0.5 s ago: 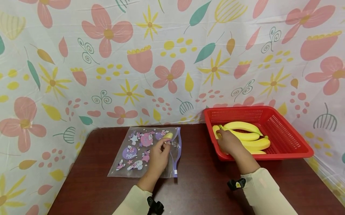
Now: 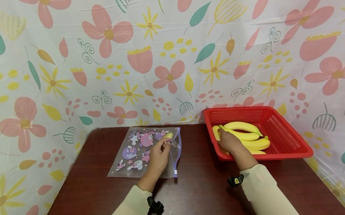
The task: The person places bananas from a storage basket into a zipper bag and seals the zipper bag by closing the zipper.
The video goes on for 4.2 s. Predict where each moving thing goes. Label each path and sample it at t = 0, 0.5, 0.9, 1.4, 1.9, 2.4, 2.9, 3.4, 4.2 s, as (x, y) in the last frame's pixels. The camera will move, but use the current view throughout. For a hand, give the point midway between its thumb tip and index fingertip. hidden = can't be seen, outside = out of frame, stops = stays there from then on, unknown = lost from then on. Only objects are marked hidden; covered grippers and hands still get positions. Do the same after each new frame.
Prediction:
yellow banana: (217, 136) (217, 136) (217, 136) (217, 136) (217, 134) (217, 133) (217, 132) (218, 131) (218, 128)
right hand: (222, 135) (224, 136) (225, 136) (224, 136) (223, 135) (225, 133) (223, 131) (224, 129) (224, 127)

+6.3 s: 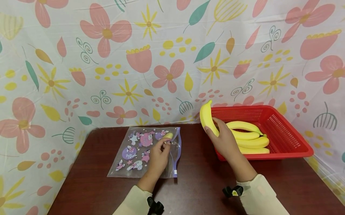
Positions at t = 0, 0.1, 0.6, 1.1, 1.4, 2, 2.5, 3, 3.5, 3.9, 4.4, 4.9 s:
yellow banana: (206, 119) (205, 120) (198, 125) (193, 128) (189, 131) (186, 136) (186, 139) (184, 143) (183, 145) (181, 147) (179, 150) (178, 151)
right hand: (215, 122) (213, 123) (206, 128) (201, 132) (197, 135) (194, 140) (195, 143) (192, 146) (192, 149) (190, 150) (188, 153) (187, 155)

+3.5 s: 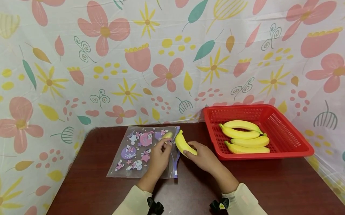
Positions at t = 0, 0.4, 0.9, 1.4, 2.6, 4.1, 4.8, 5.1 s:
yellow banana: (182, 145) (181, 146) (179, 150) (178, 151) (171, 153) (164, 153) (158, 153) (157, 154)
right hand: (191, 148) (189, 150) (187, 152) (186, 154) (181, 158) (181, 162) stops

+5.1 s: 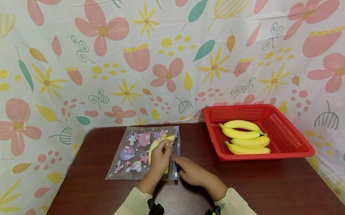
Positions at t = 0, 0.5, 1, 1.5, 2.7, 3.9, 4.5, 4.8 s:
right hand: (181, 163) (181, 160) (182, 157) (184, 152) (196, 142) (225, 134) (234, 136) (237, 138)

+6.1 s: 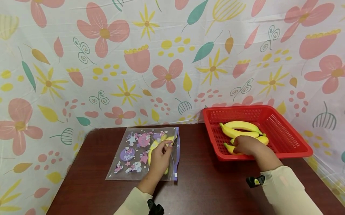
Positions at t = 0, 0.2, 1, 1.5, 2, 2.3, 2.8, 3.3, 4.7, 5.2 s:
yellow banana with green tip: (243, 152) (242, 152) (242, 151) (241, 151) (240, 151) (239, 150) (237, 148) (235, 144) (233, 137) (232, 133)
right hand: (239, 151) (238, 153) (239, 152) (239, 152) (236, 148) (234, 144) (234, 139) (233, 134) (235, 124) (235, 121)

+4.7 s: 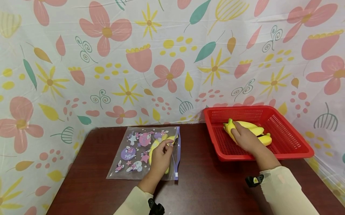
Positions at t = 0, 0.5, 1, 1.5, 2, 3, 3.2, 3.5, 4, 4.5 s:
yellow banana with green tip: (235, 137) (234, 133) (233, 131) (230, 129) (224, 129) (208, 135) (206, 137) (201, 143) (195, 148) (189, 153)
right hand: (236, 124) (237, 121) (237, 118) (235, 115) (230, 118) (214, 124) (211, 126) (206, 129) (199, 135) (193, 141)

